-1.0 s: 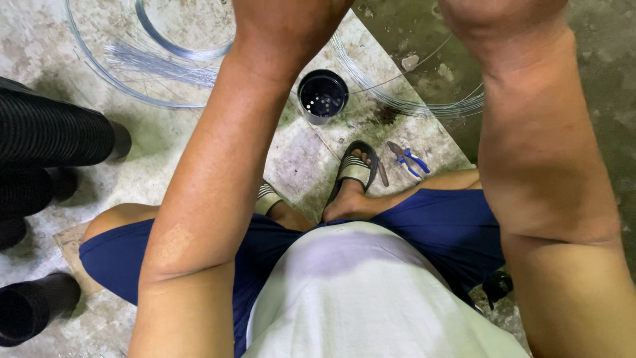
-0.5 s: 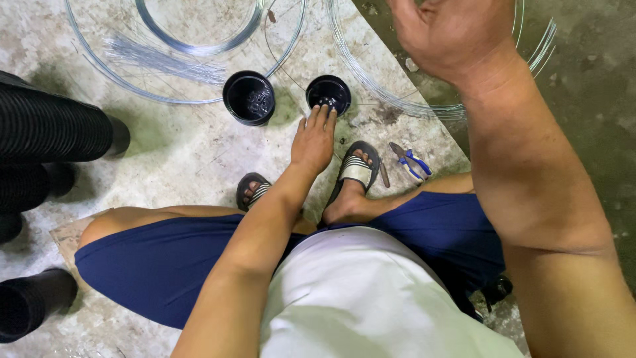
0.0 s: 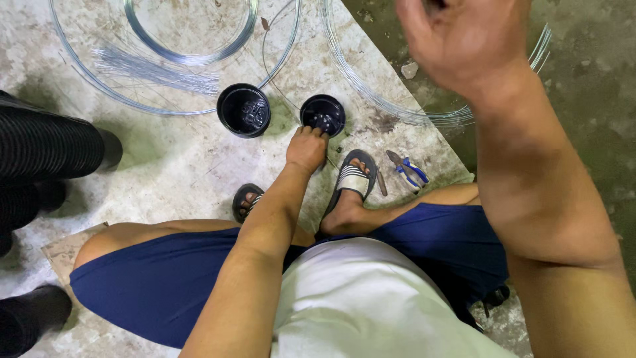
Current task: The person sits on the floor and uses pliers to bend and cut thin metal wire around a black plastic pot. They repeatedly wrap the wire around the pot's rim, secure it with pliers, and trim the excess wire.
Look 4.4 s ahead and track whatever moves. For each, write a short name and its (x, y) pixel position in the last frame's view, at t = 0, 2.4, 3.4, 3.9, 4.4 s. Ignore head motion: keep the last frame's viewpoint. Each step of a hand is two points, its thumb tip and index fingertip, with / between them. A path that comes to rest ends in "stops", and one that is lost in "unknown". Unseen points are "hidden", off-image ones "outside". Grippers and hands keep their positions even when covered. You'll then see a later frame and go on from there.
black plastic pot with wire hanger: (323, 115) (343, 134) (344, 182) (347, 183) (349, 180)
thin wire hanger loop: (266, 60) (444, 26) outside outside outside
left hand: (321, 144)/(322, 142) (348, 156)/(349, 153) (357, 198)/(357, 188) (355, 192)/(351, 184) (351, 181)/(346, 176)
right hand: outside/(426, 16) outside (370, 168)/(367, 174) (368, 168)/(363, 165) (551, 58)/(528, 66)

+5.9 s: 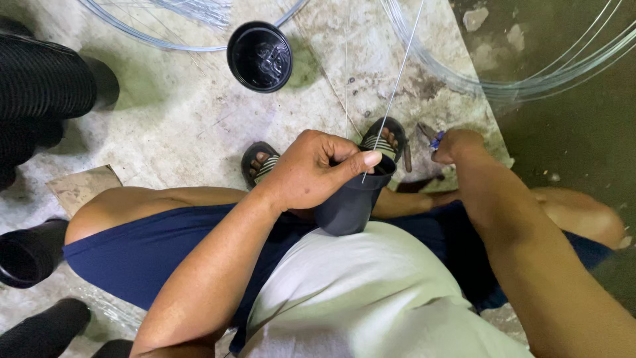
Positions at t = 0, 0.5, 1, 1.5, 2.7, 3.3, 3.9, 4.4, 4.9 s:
black plastic pot with wire hanger: (352, 197) (353, 207) (340, 216) (336, 219) (340, 219) stops
thin wire hanger loop: (405, 60) (425, 52) (435, 49) (441, 53) (442, 50) (450, 54) (427, 55) stops
blue-handled pliers: (435, 140) (490, 133) (455, 159) (425, 169) (434, 164) stops
left hand: (375, 160)/(361, 178) (380, 164)/(343, 186) (379, 173)/(364, 176) (382, 175)/(363, 177) (385, 171)/(364, 178) (386, 174)/(364, 179) (388, 169)/(359, 177) stops
right hand: (448, 157)/(452, 153) (515, 146)/(525, 123) (504, 162)/(503, 128) (465, 171)/(411, 142) (479, 158)/(470, 129) (475, 149)/(473, 128) (477, 154)/(480, 136) (482, 155)/(480, 132) (477, 179)/(483, 137)

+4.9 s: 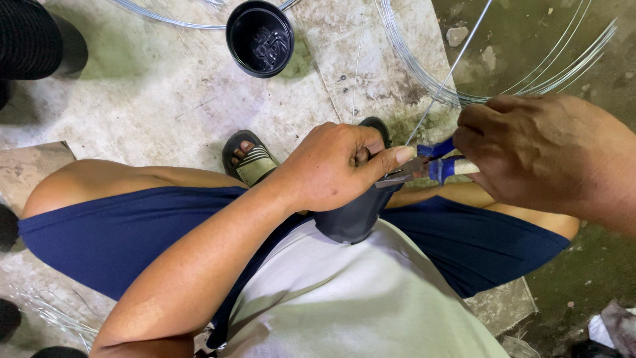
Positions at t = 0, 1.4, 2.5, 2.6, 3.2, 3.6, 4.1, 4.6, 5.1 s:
black plastic pot with wire hanger: (353, 211) (355, 201) (358, 200) (360, 198) (364, 196) (366, 198) (366, 199) (370, 186) (382, 177)
thin wire hanger loop: (459, 58) outside outside outside outside outside (526, 14) (482, 15) outside
blue-handled pliers: (433, 165) (418, 156) (416, 157) (418, 155) (430, 147) (434, 147) (438, 149) (477, 96) (418, 117)
left hand: (408, 159)/(368, 172) (395, 149)/(362, 162) (393, 146)/(353, 168) (396, 146)/(357, 167) (406, 142)/(368, 160) (412, 145)/(372, 165) (414, 148)/(367, 168) (407, 155)/(380, 162) (396, 169)/(385, 162)
right hand: (471, 180)/(479, 142) (468, 162)/(463, 146) (457, 152)/(466, 138) (458, 151)/(468, 135) (468, 167)/(458, 116) (471, 159)/(461, 117) (471, 135)/(468, 119) (518, 102)/(499, 64) (431, 134)/(433, 133)

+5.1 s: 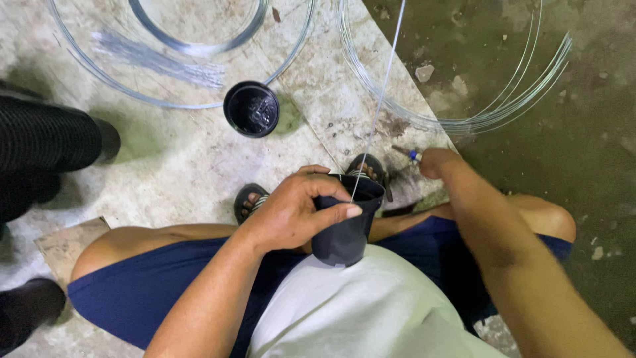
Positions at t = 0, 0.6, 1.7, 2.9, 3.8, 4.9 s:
black plastic pot with wire hanger: (345, 223) (359, 215) (365, 219) (330, 145) (335, 157) (336, 167)
thin wire hanger loop: (391, 65) (400, 62) (411, 64) (480, 23) (443, 5) outside
blue-handled pliers: (412, 155) hidden hidden (425, 198) stops
left hand: (355, 215)/(347, 209) (354, 230)/(353, 220) (358, 249)/(360, 239) (341, 178)/(299, 101) (296, 123)/(282, 95) (286, 121)/(283, 102)
right hand: (427, 169)/(430, 167) (371, 163)/(359, 164) (375, 184)/(375, 184) (371, 132)/(362, 115) (371, 134)/(361, 129) (404, 113)/(397, 102)

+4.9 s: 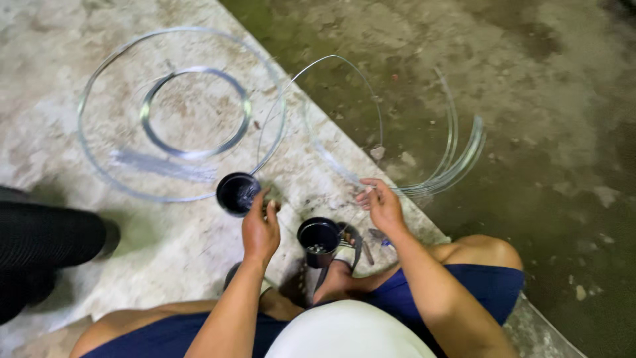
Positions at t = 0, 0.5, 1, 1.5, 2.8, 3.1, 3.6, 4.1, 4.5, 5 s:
black plastic pot with wire hanger: (319, 241) (314, 242) (310, 243) (311, 240) (313, 237) (313, 237) (313, 237) (322, 225) (308, 205) (272, 195)
thin wire hanger loop: (333, 57) (333, 83) (376, 128) (381, 123) (346, 98) (316, 107) (388, 164) (391, 165) (277, 142) (309, 121)
left hand: (272, 204)/(269, 190) (264, 204)/(256, 180) (276, 207)/(272, 182) (267, 174)/(256, 151) (277, 189)/(275, 172) (277, 190)/(275, 172) (295, 211)/(288, 193) (327, 245)/(330, 243) (313, 233)/(322, 228) (281, 208)/(283, 195)
right hand: (368, 190)/(362, 183) (375, 176)/(370, 162) (365, 181)/(358, 170) (382, 153)/(386, 133) (426, 83)/(425, 80) (374, 109)/(356, 120) (392, 115)/(379, 125) (406, 104)/(379, 117) (347, 166)/(341, 155) (307, 163)/(297, 156)

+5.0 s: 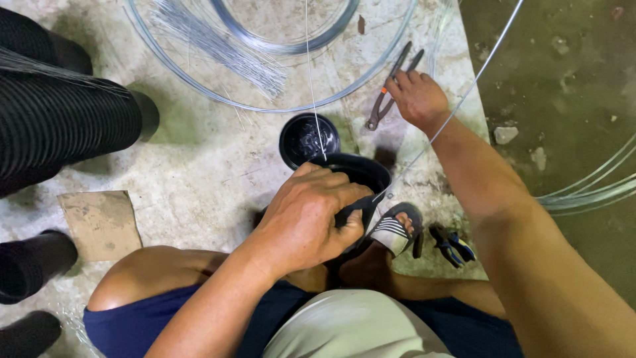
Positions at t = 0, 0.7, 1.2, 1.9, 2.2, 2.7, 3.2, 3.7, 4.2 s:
black plastic pot with wire hanger: (350, 194) (322, 260) (293, 316) (276, 334) (274, 335) (273, 334) (274, 334) (277, 334) (281, 336)
thin wire hanger loop: (467, 92) (418, 132) (460, 216) outside outside outside outside outside outside
long black nippers with orange bands: (391, 89) (419, 142) (489, 327) (488, 348) (481, 345) outside outside outside outside
left hand: (355, 219)/(364, 195) (346, 249)/(339, 225) (317, 323)/(312, 301) outside outside outside outside outside outside
right hand: (397, 94)/(387, 78) (450, 141)/(453, 116) (527, 302)/(542, 284) (584, 349)/(588, 312) (589, 354)/(591, 303) (564, 349)/(546, 279) outside/(549, 291) (567, 346)/(554, 294) (543, 316)/(528, 283)

